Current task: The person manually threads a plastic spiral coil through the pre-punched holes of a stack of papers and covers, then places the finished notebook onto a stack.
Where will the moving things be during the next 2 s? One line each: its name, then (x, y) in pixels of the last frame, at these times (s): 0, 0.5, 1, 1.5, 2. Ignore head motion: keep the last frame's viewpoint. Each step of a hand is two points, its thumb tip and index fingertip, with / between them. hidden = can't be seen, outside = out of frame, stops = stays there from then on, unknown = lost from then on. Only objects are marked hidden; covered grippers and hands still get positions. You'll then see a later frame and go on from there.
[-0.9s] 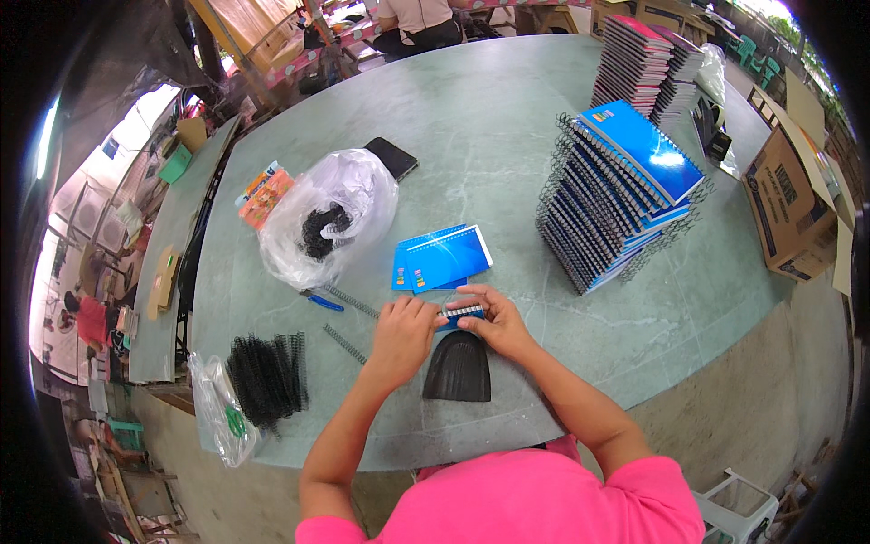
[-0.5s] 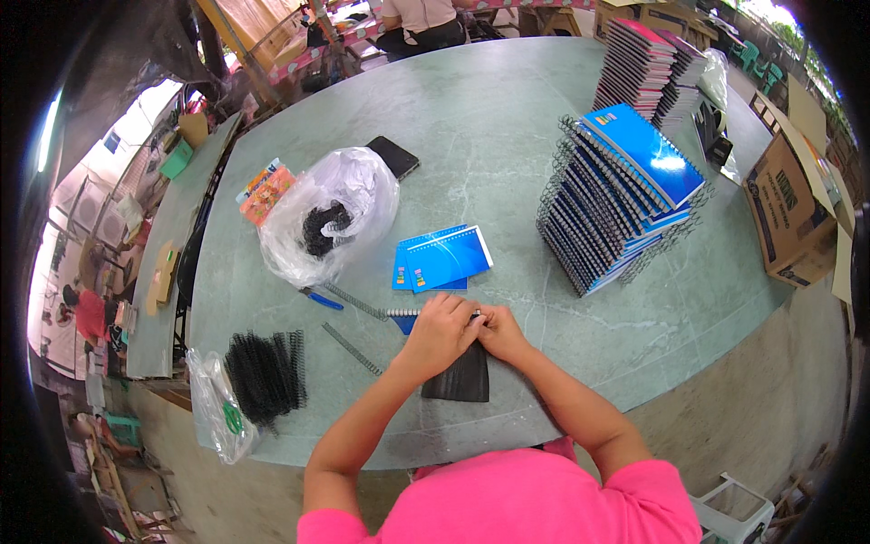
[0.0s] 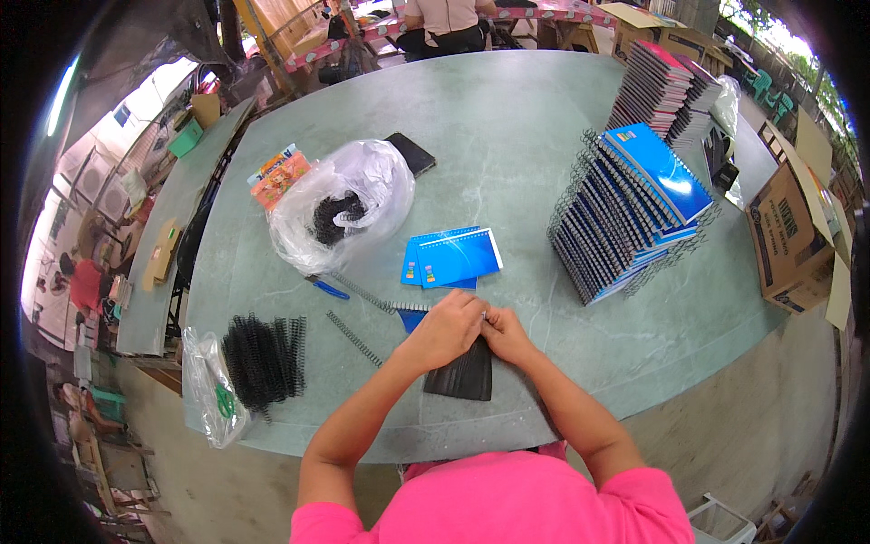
blue spiral-bound notebook: (438, 318) (434, 333) (440, 348) (537, 211) (660, 164)
left hand: (479, 323)/(481, 310) (475, 327)/(471, 318) (478, 330)/(468, 322) (439, 299)/(421, 282) (443, 309)/(441, 302)
right hand: (470, 323)/(464, 324) (471, 325)/(465, 326) (468, 330)/(462, 320) (594, 264)/(579, 237) (699, 217)/(678, 196)

